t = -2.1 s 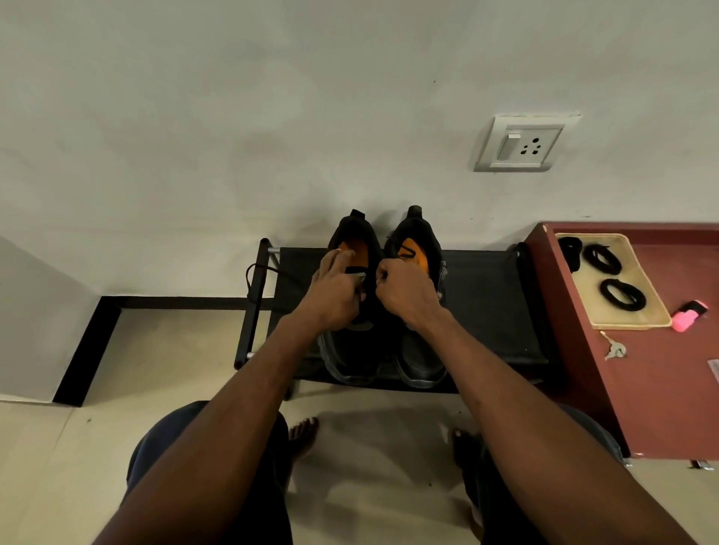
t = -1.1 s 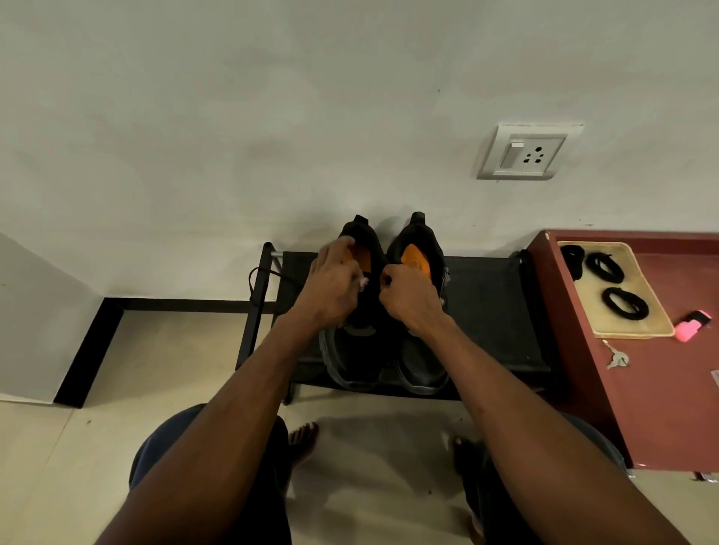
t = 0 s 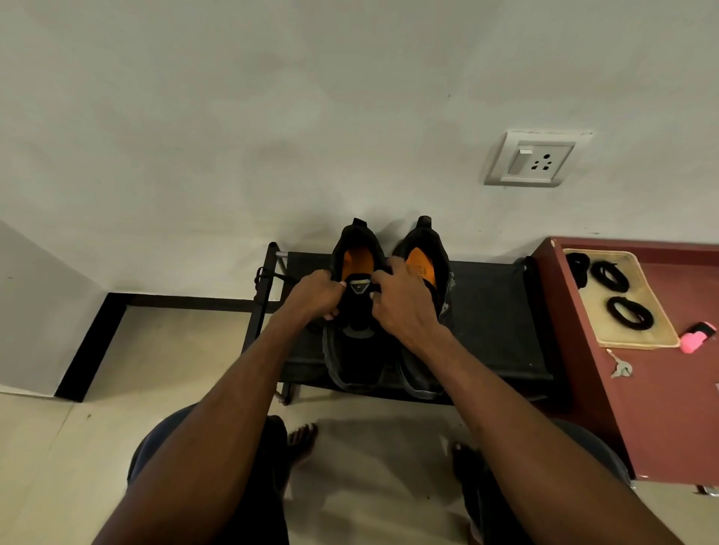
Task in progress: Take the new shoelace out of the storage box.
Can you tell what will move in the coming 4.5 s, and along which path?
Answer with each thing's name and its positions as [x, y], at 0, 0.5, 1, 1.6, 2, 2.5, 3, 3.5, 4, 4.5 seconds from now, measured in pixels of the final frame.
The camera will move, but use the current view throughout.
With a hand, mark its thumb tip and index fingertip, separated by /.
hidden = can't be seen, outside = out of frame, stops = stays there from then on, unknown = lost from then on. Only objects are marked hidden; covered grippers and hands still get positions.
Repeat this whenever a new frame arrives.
black shoelace: [283, 278] [276, 278] [352, 308] [352, 306] [408, 261] [357, 305] [502, 203] [427, 269] [358, 306] [355, 305]
left hand: [343, 282]/[339, 294] [344, 283]/[340, 289] [345, 284]/[343, 293] [340, 286]/[338, 296] [340, 287]/[335, 296] [342, 285]/[339, 294] [342, 287]/[335, 295] [341, 299]/[332, 304] [347, 289]/[339, 299] [341, 291]/[336, 303]
right hand: [377, 292]/[376, 280] [373, 309]/[377, 294] [361, 318]/[359, 303] [367, 313]/[360, 294] [451, 238]/[445, 229] [364, 309]/[359, 290] [471, 234]/[495, 208] [381, 292]/[391, 258] [358, 325]/[352, 308] [359, 323]/[357, 295]

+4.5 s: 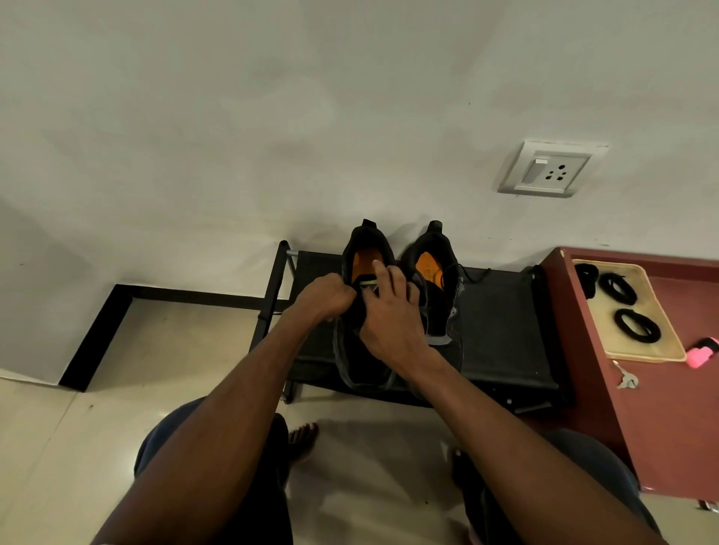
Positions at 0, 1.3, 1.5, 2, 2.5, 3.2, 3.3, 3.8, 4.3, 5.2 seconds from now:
black shoelace: [365, 306] [465, 235] [411, 290] [391, 305] [389, 319] [374, 326] [395, 321] [376, 327] [271, 230] [367, 294]
left hand: [351, 291]/[347, 303] [349, 296]/[344, 307] [349, 295]/[345, 304] [347, 295]/[344, 305] [350, 295]/[346, 308] [361, 292]/[344, 306] [362, 292]/[342, 305] [387, 336]/[374, 322] [241, 211]/[243, 218] [370, 287]/[365, 292]
right hand: [369, 324]/[368, 296] [488, 238]/[487, 228] [440, 263]/[444, 231] [405, 279]/[399, 268] [395, 325]/[391, 332] [377, 348]/[371, 350] [410, 314]/[410, 322] [384, 290]/[398, 302] [394, 290]/[410, 299] [394, 291]/[408, 301]

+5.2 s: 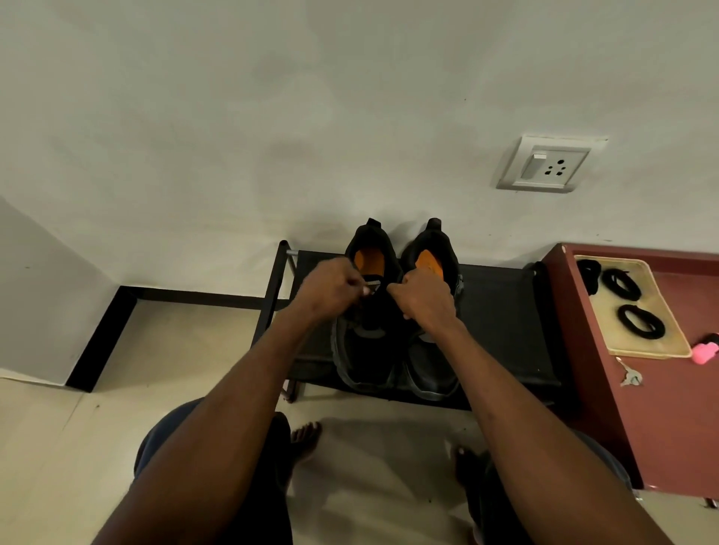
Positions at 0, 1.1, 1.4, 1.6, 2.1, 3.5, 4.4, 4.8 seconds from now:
black shoelace: [365, 292] [380, 362] [398, 441] [387, 420] [385, 393] [356, 401] [394, 406] [395, 416]
left hand: [368, 286]/[363, 291] [368, 352]/[382, 351] [380, 401]/[391, 383] [386, 414]/[397, 410] [372, 399]/[376, 408] [370, 395]/[375, 412] [390, 397]/[399, 422] [397, 413]/[391, 449]
right hand: [393, 289]/[407, 299] [396, 356]/[384, 340] [419, 394]/[411, 375] [400, 414]/[396, 391] [521, 384]/[517, 358] [536, 375]/[554, 338] [395, 412]/[388, 413] [406, 392]/[390, 403]

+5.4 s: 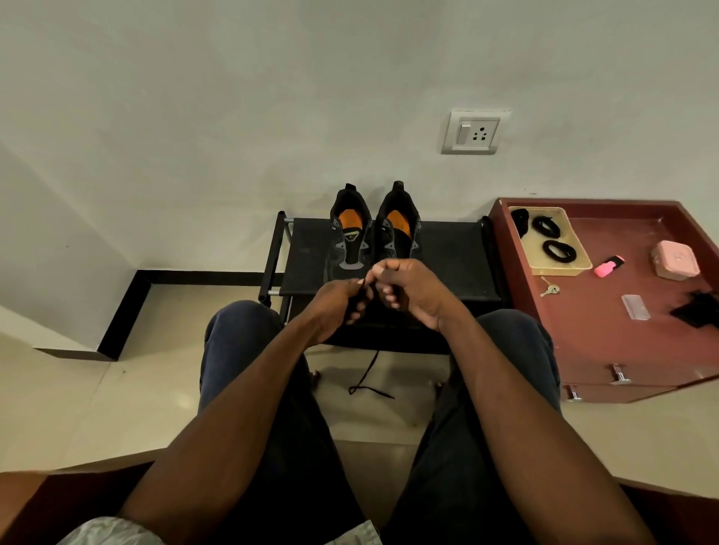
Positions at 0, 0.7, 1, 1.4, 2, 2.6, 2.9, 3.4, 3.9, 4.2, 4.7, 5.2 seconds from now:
black shoelace: [366, 294] [349, 290] [368, 294] [351, 289] [344, 281] [358, 278] [355, 295] [350, 275] [359, 287] [362, 283] [363, 284] [372, 287]
left hand: [358, 281]/[370, 297] [343, 253]/[363, 283] [363, 259]/[377, 304] [346, 251]/[366, 287] [328, 242]/[361, 269] [335, 241]/[372, 276] [354, 257]/[371, 302] [333, 239]/[363, 269] [358, 258]/[377, 278] [356, 250]/[387, 280] [353, 247]/[385, 277] [369, 280]/[383, 289]
right hand: [372, 270]/[367, 282] [362, 289]/[359, 300] [391, 274]/[385, 283] [361, 300]/[358, 309] [355, 333]/[353, 344] [374, 316]/[371, 324] [363, 299]/[360, 308] [367, 312]/[363, 317] [366, 284]/[360, 281] [370, 282]/[370, 279] [359, 290]/[365, 289] [373, 287]/[372, 288]

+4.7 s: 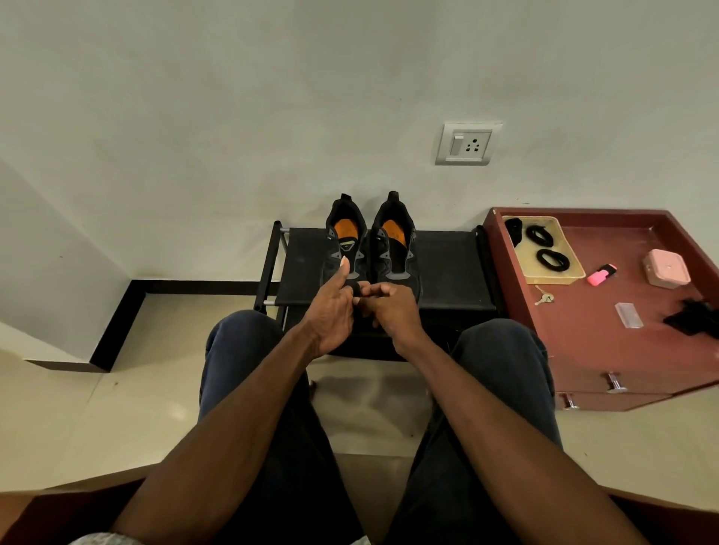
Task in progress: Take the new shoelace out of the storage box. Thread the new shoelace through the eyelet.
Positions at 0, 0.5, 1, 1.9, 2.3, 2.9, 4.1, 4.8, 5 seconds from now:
black shoelace: [358, 296] [367, 298] [365, 291] [528, 237] [526, 261] stops
black shoelace: [552, 260] [552, 260] [552, 260] [552, 260] [552, 260] [553, 260] [435, 242] [377, 372] [377, 376]
left hand: [348, 258]/[381, 288] [365, 290]/[379, 300] [335, 278]/[338, 282] [470, 237]/[472, 248] [479, 241]/[480, 250] [503, 241]/[502, 245] [432, 234]/[429, 218] [378, 316]/[380, 313] [376, 301]/[378, 310]
right hand: [355, 301]/[361, 299] [369, 297]/[368, 298] [388, 293]/[392, 290] [544, 247]/[548, 241] [534, 262]/[535, 261] [572, 257]/[572, 260] [447, 241]/[448, 240] [389, 312]/[388, 313] [386, 300]/[384, 305]

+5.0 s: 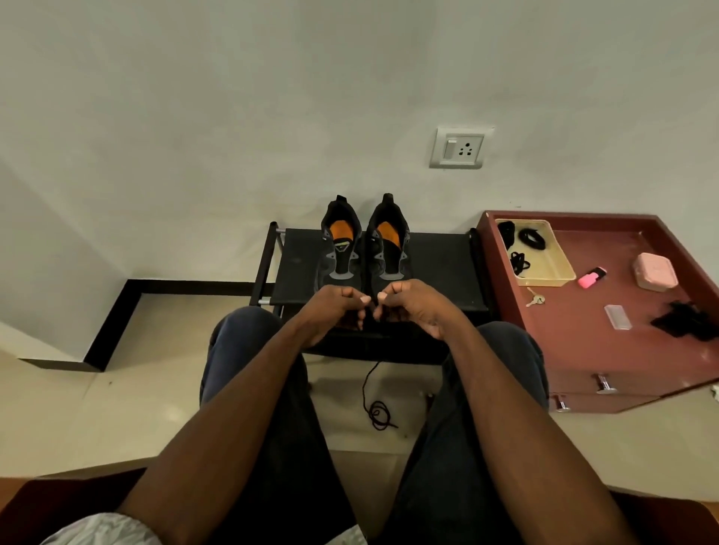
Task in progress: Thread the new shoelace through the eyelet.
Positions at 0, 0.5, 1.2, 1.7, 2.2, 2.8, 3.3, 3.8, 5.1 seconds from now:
black shoelace: [368, 373] [431, 372] [354, 369] [406, 368] [386, 340] [396, 345] [399, 347] [398, 348] [375, 336]
left hand: [368, 300]/[370, 308] [332, 284]/[338, 287] [377, 298]/[376, 300] [385, 281]/[385, 284] [386, 250]/[385, 247] [383, 266]/[391, 262] [387, 269]/[393, 263] [395, 272]/[400, 268] [358, 374]/[355, 384]
right hand: [378, 298]/[376, 303] [457, 270]/[457, 268] [372, 311]/[371, 297] [400, 297]/[397, 294] [390, 256]/[389, 257] [417, 270]/[409, 270] [409, 268]/[404, 271] [403, 270]/[405, 266] [396, 260]/[410, 268]

